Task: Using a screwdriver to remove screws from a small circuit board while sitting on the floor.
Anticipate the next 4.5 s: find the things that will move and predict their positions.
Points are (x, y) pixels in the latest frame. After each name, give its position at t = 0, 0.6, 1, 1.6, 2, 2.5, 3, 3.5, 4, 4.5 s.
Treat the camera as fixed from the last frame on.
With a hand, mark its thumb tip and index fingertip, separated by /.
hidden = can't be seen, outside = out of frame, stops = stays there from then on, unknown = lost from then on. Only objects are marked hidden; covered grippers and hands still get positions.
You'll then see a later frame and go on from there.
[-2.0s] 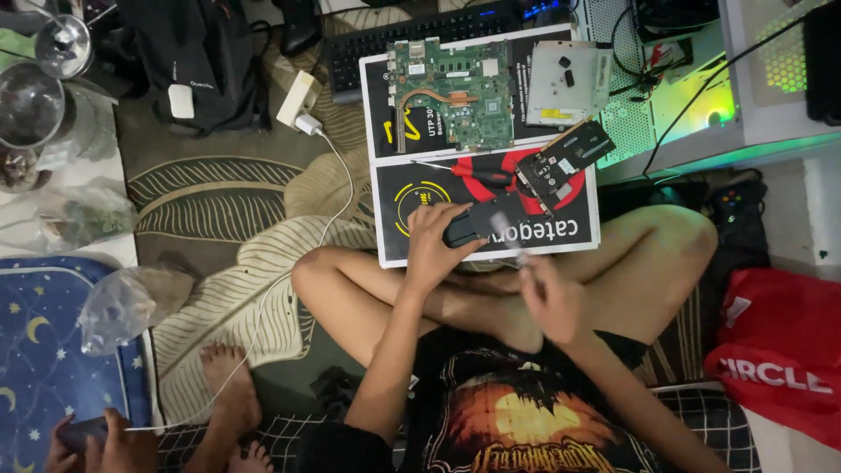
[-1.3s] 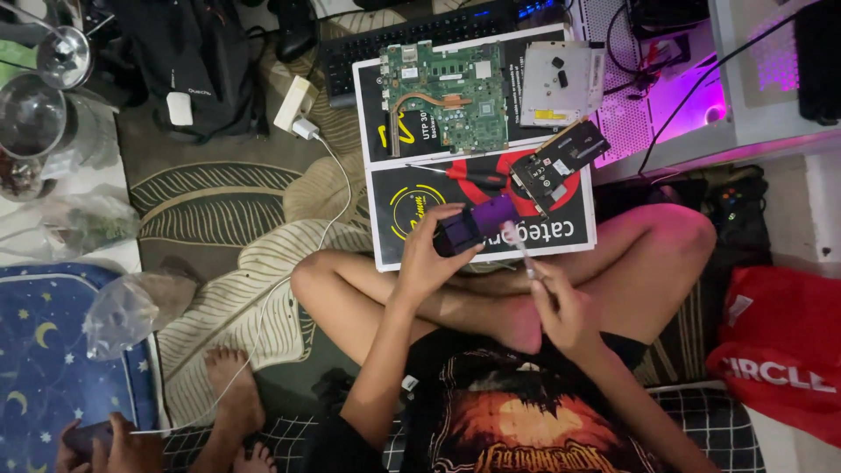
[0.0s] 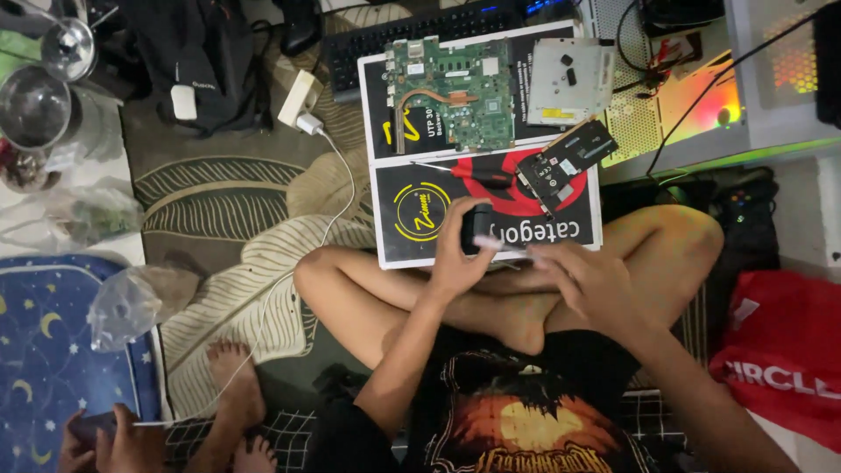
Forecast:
black finned heatsink: (477, 227) (465, 226) (458, 223) (459, 222) (463, 223) (476, 233) (472, 235) (474, 232) (465, 211) (461, 209)
toothbrush: (515, 250) (502, 220) (497, 218) (500, 219) (533, 227) (516, 211) (497, 224) (509, 225) (555, 205) (535, 209)
left hand: (493, 240)/(487, 200) (479, 222)/(472, 203) (477, 220)/(467, 204) (477, 219)/(469, 198) (441, 196)/(459, 187) (464, 204)/(470, 188) (451, 192)/(481, 206) (457, 186)/(469, 189) (461, 187)/(468, 172) (445, 176)/(461, 171)
right hand: (546, 260)/(539, 252) (531, 242)/(520, 230) (516, 233)/(512, 222) (519, 230)/(515, 220) (552, 244)/(542, 234) (547, 222)/(537, 217) (541, 226)/(528, 224) (547, 228)/(536, 223) (566, 236)/(561, 220) (547, 239)/(542, 217)

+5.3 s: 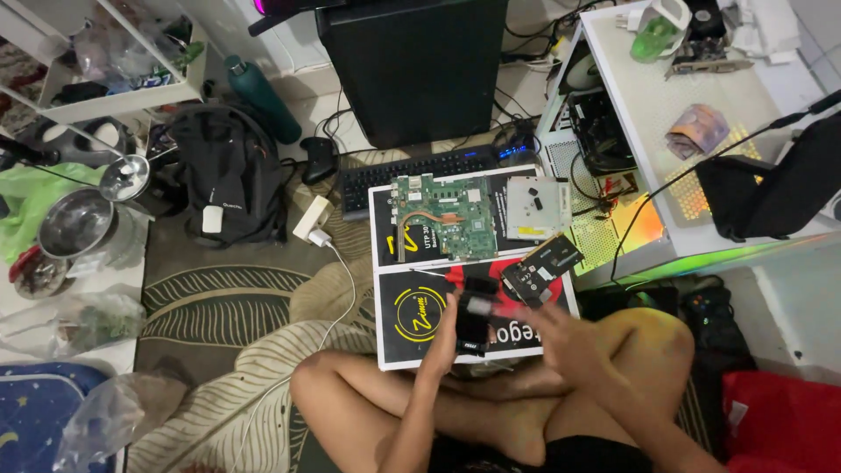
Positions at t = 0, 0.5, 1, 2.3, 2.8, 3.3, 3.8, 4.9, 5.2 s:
toothbrush: (506, 311) (502, 311) (519, 314) (508, 304) (515, 300) (521, 300) (535, 296) (535, 297) (492, 302)
left hand: (452, 289)/(473, 282) (486, 322)/(476, 295) (508, 335)/(491, 302) (508, 329)/(499, 308) (509, 327)/(497, 305) (509, 325)/(497, 303) (509, 323)/(493, 302) (507, 318)/(487, 297) (506, 323)/(494, 301)
right hand: (546, 333)/(530, 323) (538, 328)/(515, 316) (550, 318)/(532, 310) (539, 311)/(526, 300) (546, 308)/(532, 298) (548, 306)/(536, 299) (556, 307)/(546, 298) (560, 307)/(549, 298) (522, 304)/(509, 297)

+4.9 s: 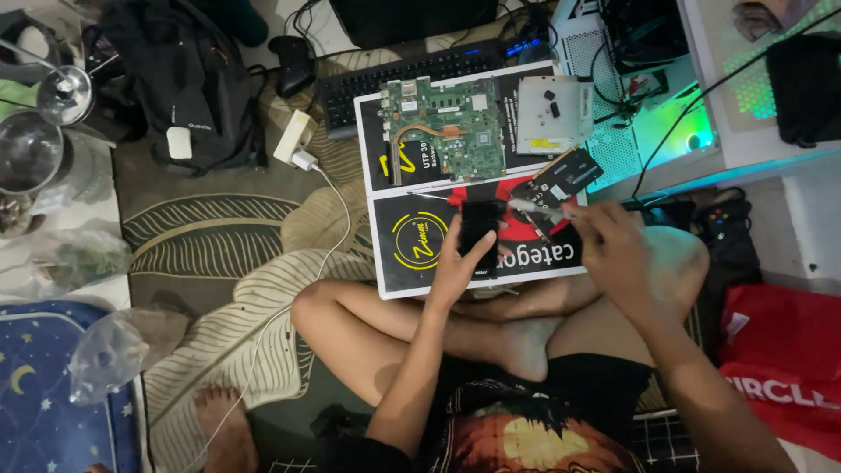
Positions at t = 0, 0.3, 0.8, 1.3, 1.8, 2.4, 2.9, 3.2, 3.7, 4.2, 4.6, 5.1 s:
toothbrush: (543, 210) (495, 218) (495, 223) (495, 225) (506, 228) (487, 224) (482, 225) (481, 224) (490, 225) (498, 228) (527, 224) (487, 226)
left hand: (511, 236)/(488, 212) (510, 240)/(497, 216) (516, 242)/(503, 222) (513, 243)/(497, 222) (501, 242)/(489, 226) (508, 247)/(494, 226) (505, 247)/(489, 219) (507, 246)/(488, 215) (510, 247)/(498, 225) (509, 245)/(497, 227) (510, 241)/(493, 222) (509, 244)/(493, 220)
right hand: (571, 221)/(559, 211) (528, 219)/(515, 212) (530, 225)/(520, 220) (532, 226)/(518, 220) (540, 230)/(529, 224) (516, 224)/(514, 221) (507, 224)/(511, 228) (507, 224)/(512, 226) (516, 225)/(522, 229) (522, 230)/(529, 234) (553, 230)/(562, 233) (512, 228)/(517, 231)

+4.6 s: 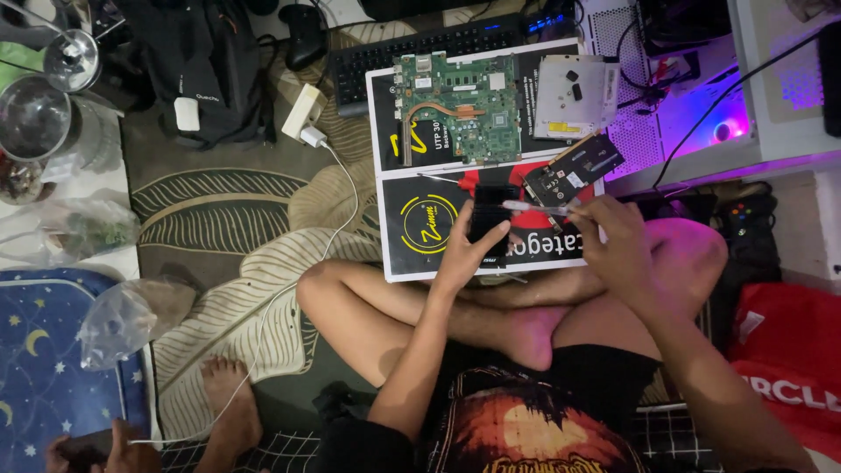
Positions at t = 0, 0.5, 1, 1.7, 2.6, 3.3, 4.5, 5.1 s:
toothbrush: (540, 208) (497, 209) (516, 210) (493, 209) (507, 210) (511, 215) (498, 218) (508, 225)
left hand: (521, 226)/(504, 204) (520, 228)/(504, 202) (512, 226)/(498, 210) (518, 237)/(493, 203) (524, 230)/(500, 200) (516, 232)/(496, 205) (432, 207)/(487, 182) (441, 209)/(497, 201)
right hand: (567, 216)/(576, 219) (524, 212)/(530, 215) (544, 213)/(553, 216) (522, 207)/(528, 212) (535, 210)/(546, 217) (542, 216)/(550, 222) (521, 218)/(533, 225) (533, 229)/(541, 235)

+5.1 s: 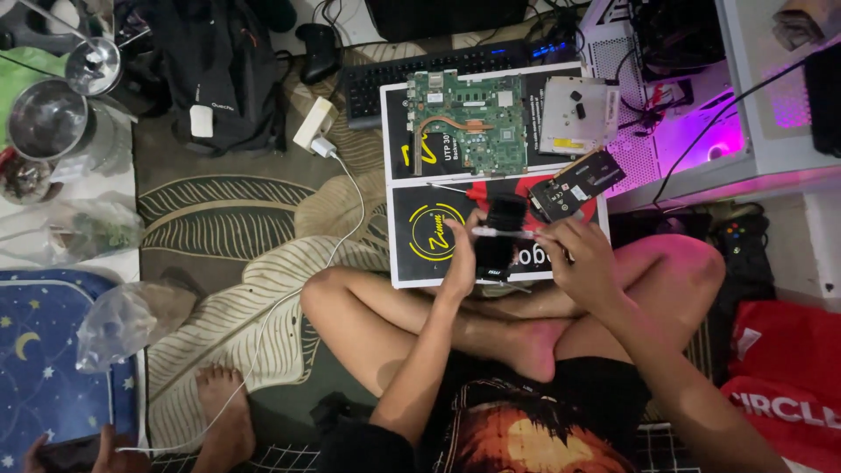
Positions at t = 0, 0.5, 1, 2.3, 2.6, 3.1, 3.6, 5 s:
black finned heatsink: (499, 238) (496, 235) (484, 231) stops
toothbrush: (510, 234) (507, 231) (552, 227) (512, 236) (530, 238) (520, 241) (516, 246) (511, 251)
left hand: (446, 217)/(499, 212) (449, 212)/(499, 207) (436, 208)/(492, 197) (435, 219)/(485, 196) (431, 218)/(482, 194) (423, 222)/(480, 194) stops
right hand: (533, 238)/(541, 243) (532, 240)/(536, 246) (582, 235)/(581, 242) (539, 243)/(543, 245) (558, 248)/(561, 248) (546, 247)/(551, 253) (543, 253)/(548, 257) (541, 251)/(543, 259)

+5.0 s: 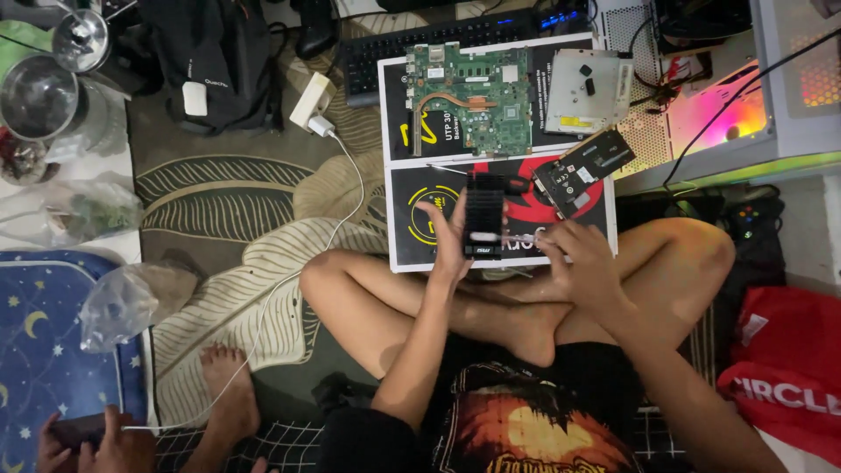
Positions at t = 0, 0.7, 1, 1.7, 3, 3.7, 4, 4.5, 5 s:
black finned heatsink: (484, 219) (445, 210) (422, 211) (427, 192) (427, 204) stops
toothbrush: (509, 238) (610, 180) (630, 133) (671, 141) (562, 217) (549, 222) (531, 225) (509, 243) (513, 248)
small black graphics card: (582, 172) (582, 172) (582, 172) (585, 182) (505, 211) (512, 217) (525, 208) (518, 212) (517, 215)
left hand: (418, 205)/(475, 178) (453, 189)/(434, 180) (428, 192)/(411, 168) (441, 214)/(412, 162) (446, 198)/(498, 180) (500, 209)/(495, 189) (484, 205)/(485, 198) (467, 200)/(477, 200) (465, 198)/(481, 200)
right hand: (540, 237)/(542, 246) (594, 188)/(619, 193) (582, 168)/(615, 171) (599, 180)/(631, 173) (558, 246)/(556, 231) (572, 246)/(565, 237) (535, 260)/(541, 251) (515, 273)/(519, 268) (515, 272)/(517, 268)

